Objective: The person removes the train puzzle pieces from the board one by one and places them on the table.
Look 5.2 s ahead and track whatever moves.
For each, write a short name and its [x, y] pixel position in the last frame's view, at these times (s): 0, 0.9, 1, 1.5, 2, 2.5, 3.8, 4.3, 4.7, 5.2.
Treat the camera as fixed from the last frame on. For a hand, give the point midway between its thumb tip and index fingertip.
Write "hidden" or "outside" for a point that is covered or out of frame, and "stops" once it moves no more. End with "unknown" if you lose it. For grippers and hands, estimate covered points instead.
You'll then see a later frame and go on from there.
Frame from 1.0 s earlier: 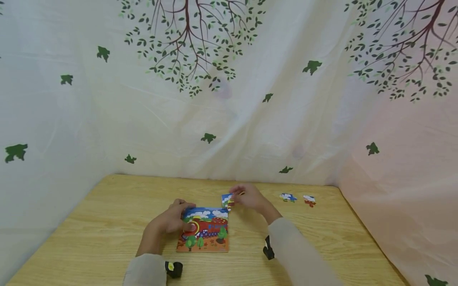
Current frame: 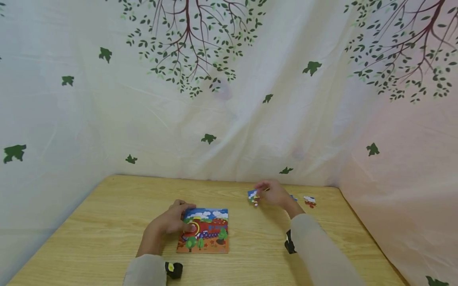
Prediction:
blue sky corner puzzle piece: [253, 197] [270, 194] [270, 194] [268, 194] [267, 194] [264, 196] hidden [264, 196] stops
right hand: [257, 191] [273, 189] [273, 189] [273, 190] [272, 190] [270, 190] [241, 194] [232, 205] [228, 213] [221, 225]

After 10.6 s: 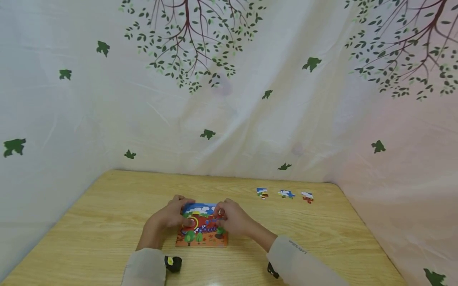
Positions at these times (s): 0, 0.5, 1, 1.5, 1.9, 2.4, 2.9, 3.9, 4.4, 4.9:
red and green edge puzzle piece: [217, 222] [215, 221] [217, 217] [228, 211] [240, 208] [256, 207] [275, 208] [304, 208] [311, 210] [311, 210]
right hand: [217, 220] [216, 218] [219, 214] [230, 208] [242, 205] [260, 203] [278, 202] [307, 202] [315, 204] [315, 206]

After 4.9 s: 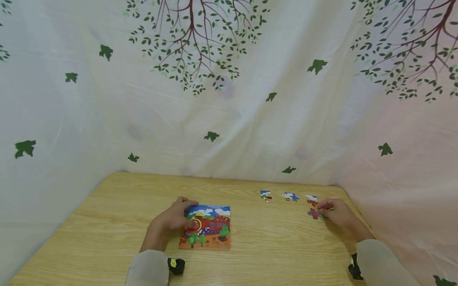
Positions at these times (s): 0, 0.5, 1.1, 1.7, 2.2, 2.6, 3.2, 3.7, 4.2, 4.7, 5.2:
right hand: [320, 209] [321, 214] [319, 210] [298, 205] [276, 204] [262, 204] [244, 208] [229, 213] [219, 218] [208, 223] [206, 225]

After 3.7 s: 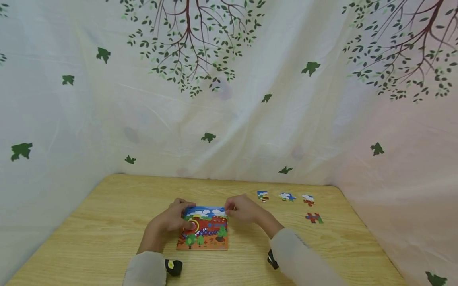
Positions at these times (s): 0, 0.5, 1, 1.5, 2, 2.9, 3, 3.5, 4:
right hand: [226, 212] [216, 218] [205, 223] stops

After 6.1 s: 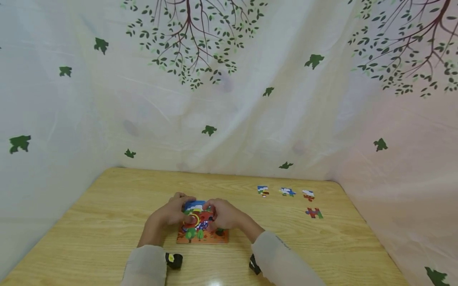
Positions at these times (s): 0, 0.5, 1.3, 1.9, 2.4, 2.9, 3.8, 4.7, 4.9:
red and purple center puzzle piece: [205, 218] [207, 217] [217, 213] [234, 211] [251, 208] [270, 207] [289, 209] stops
right hand: [205, 220] [207, 216] [217, 207] [233, 201] [252, 199] [271, 198] [290, 202] stops

